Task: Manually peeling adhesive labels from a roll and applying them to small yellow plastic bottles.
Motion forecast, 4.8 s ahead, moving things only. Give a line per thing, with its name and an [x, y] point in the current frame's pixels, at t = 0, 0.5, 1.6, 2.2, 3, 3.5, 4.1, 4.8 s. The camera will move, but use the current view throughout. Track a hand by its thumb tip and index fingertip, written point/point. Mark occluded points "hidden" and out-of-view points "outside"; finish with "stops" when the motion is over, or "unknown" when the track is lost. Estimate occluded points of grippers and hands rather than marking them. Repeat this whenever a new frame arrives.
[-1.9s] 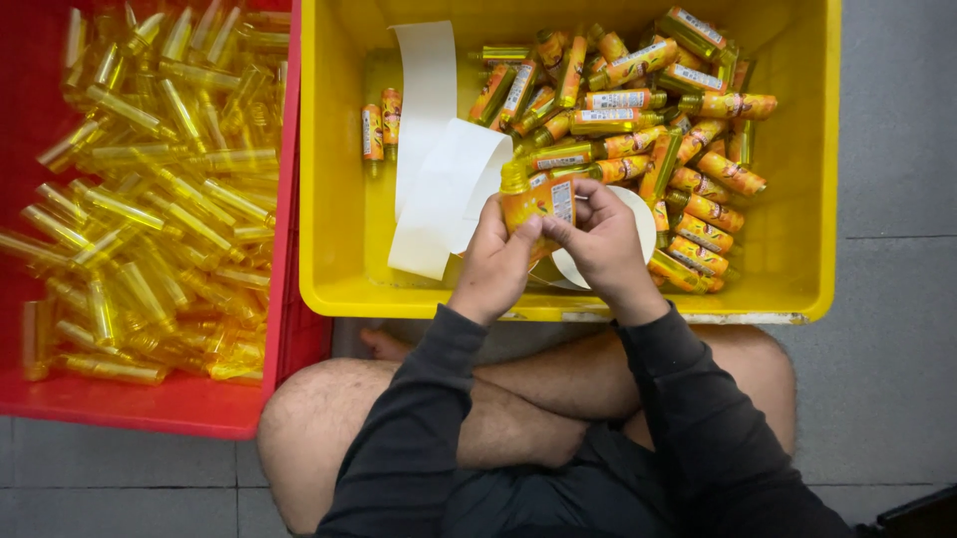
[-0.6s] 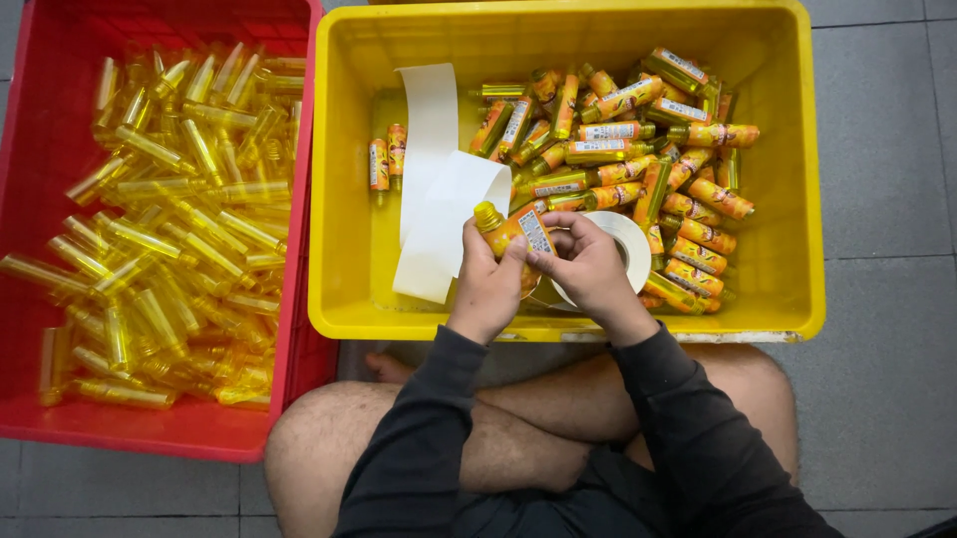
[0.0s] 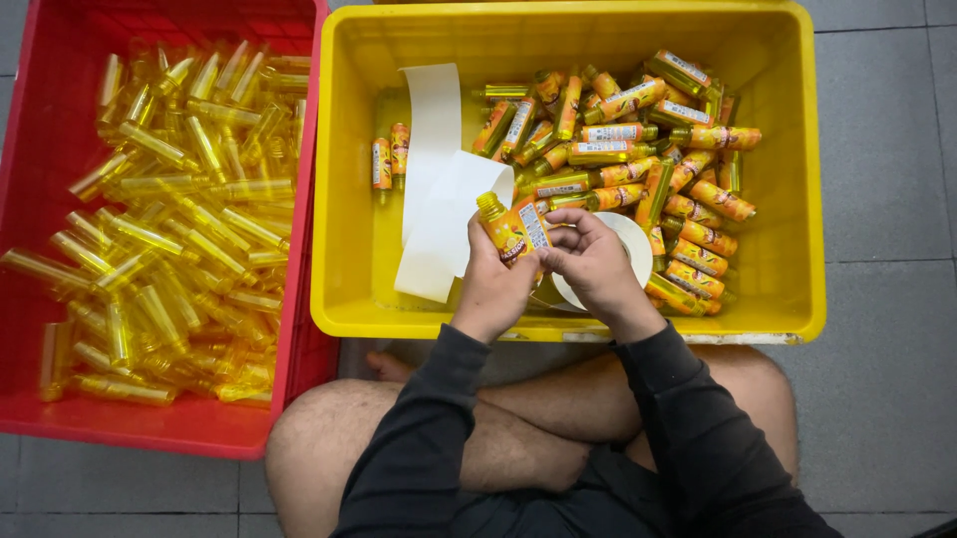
left hand: [538, 248]/[497, 202] [535, 261]/[498, 205] [525, 258]/[503, 212] [516, 241]/[501, 215] [518, 249]/[503, 216] [513, 234]/[510, 228] [509, 231]/[489, 212] [506, 236]/[475, 206]
right hand: [538, 254]/[550, 215] [541, 257]/[550, 218] [538, 258]/[545, 220] [535, 258]/[544, 220] [528, 263]/[537, 223] [518, 273]/[524, 232] [518, 269]/[525, 230] [516, 262]/[531, 227]

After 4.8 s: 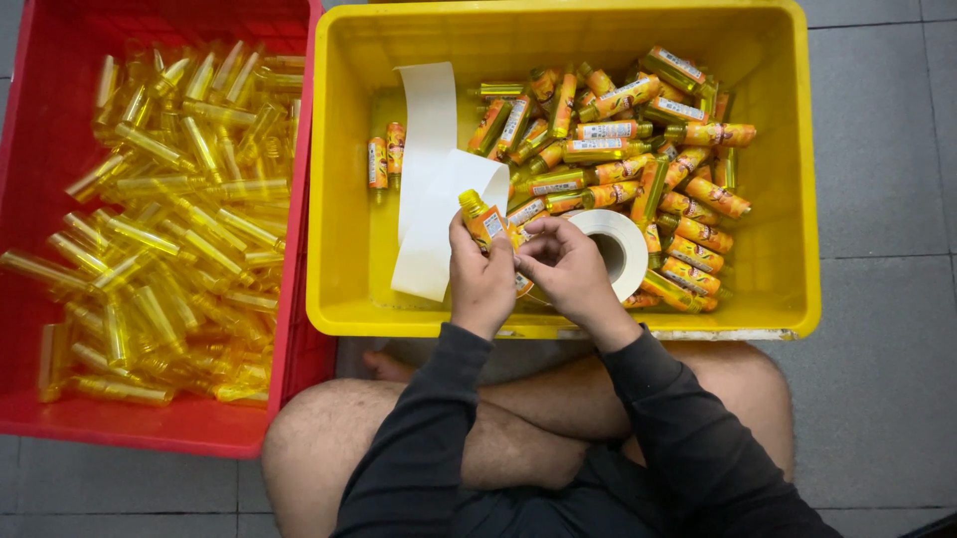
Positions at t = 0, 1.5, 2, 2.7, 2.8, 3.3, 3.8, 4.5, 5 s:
small yellow bottle with orange label: [484, 227] [469, 233] [475, 248] [482, 237] [480, 253] [597, 107] [631, 97] stops
white backing strip with orange labels: [446, 203] [446, 203] [446, 203] [446, 203] [446, 203] [467, 200] [497, 205] [550, 231] [644, 433]
left hand: [502, 237]/[471, 207] [498, 246]/[477, 212] [481, 218]/[493, 233] [506, 224]/[501, 227] [480, 214]/[488, 232] [443, 213]/[401, 187] [501, 238]/[460, 200] [490, 198]/[430, 137] [608, 457]/[563, 346]
right hand: [513, 263]/[528, 227] [511, 271]/[520, 235] [502, 282]/[503, 242] [511, 285]/[509, 260] [506, 293]/[502, 266] [581, 208]/[590, 197] [536, 241]/[539, 225] [566, 219]/[564, 207] [564, 257]/[555, 243]

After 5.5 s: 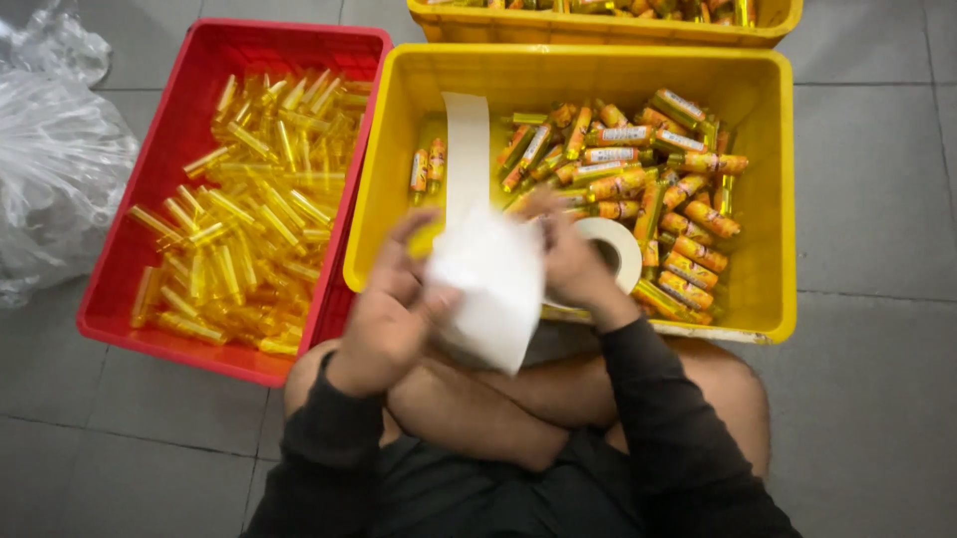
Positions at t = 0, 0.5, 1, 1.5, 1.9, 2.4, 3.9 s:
white backing strip with orange labels: [486, 284] [312, 197] [282, 205] [355, 299] [470, 299] [403, 320] [576, 398]
left hand: [453, 294]/[433, 232] [187, 131]/[183, 100] [125, 175]/[112, 114] [58, 250]/[35, 259] [467, 333]/[475, 272] [365, 345]/[370, 276] [555, 437]/[536, 323]
right hand: [521, 249]/[532, 204] [503, 307]/[498, 307] [481, 297]/[472, 241] [515, 285]/[500, 276] [536, 269]/[527, 269] [524, 280]/[491, 264] [709, 263]/[749, 219]

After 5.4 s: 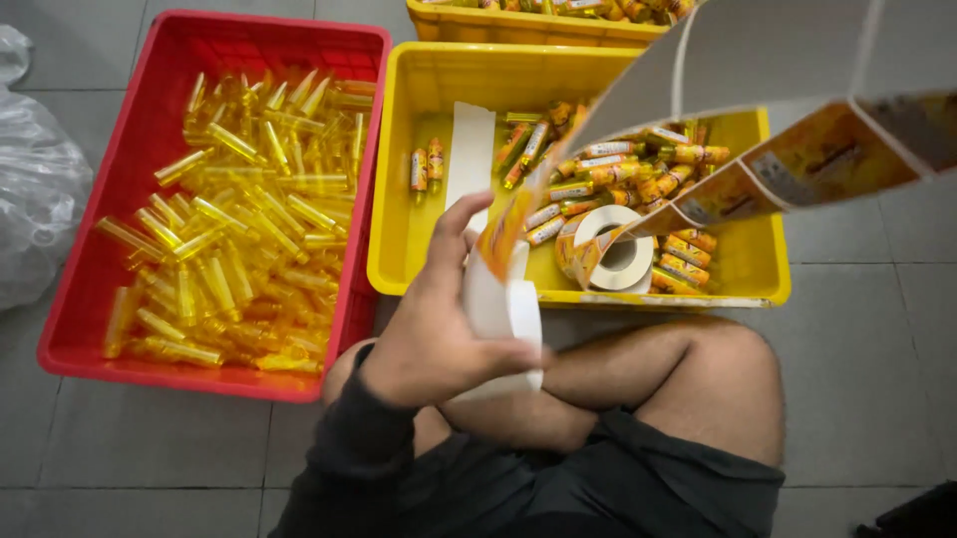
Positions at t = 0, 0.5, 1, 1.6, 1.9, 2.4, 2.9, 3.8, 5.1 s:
white backing strip with orange labels: [523, 217] [605, 173] [557, 95] [572, 161] [548, 174] [524, 196] [546, 207] [504, 218] [498, 243]
left hand: [536, 352]/[484, 196] [583, 269]/[565, 134] [470, 171]/[443, 125] [563, 241]/[507, 153] [536, 227]/[526, 196] [519, 213]/[524, 193] [524, 250]/[544, 231] [478, 251]/[481, 191] [459, 291]/[454, 246]

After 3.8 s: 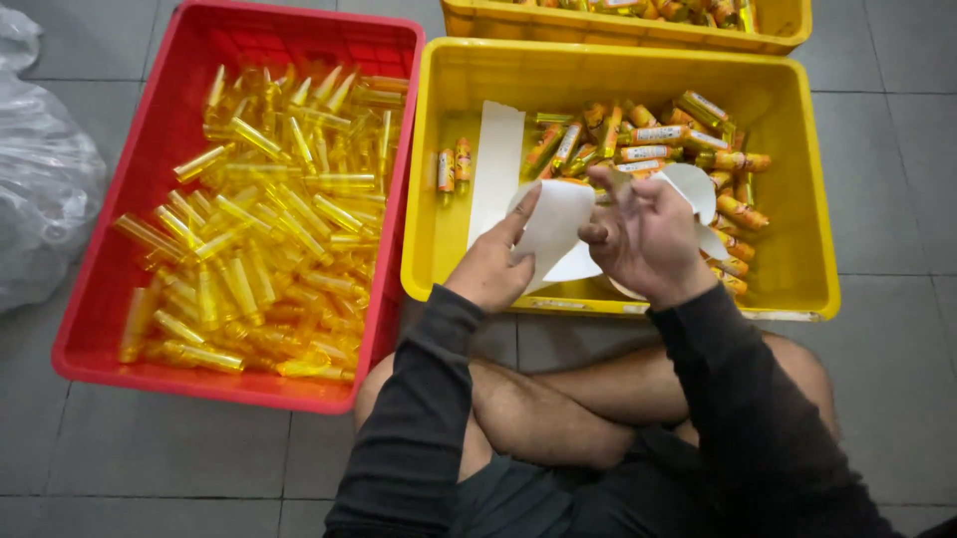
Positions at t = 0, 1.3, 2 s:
white backing strip with orange labels: [556, 224] [538, 248] [522, 277]
peeled label with silver back: hidden [537, 378] [584, 241]
left hand: [528, 259]/[530, 195] [497, 298]/[489, 249] [511, 265]/[510, 249]
right hand: [645, 184]/[607, 167] [546, 349]/[532, 338] [623, 227]/[604, 229]

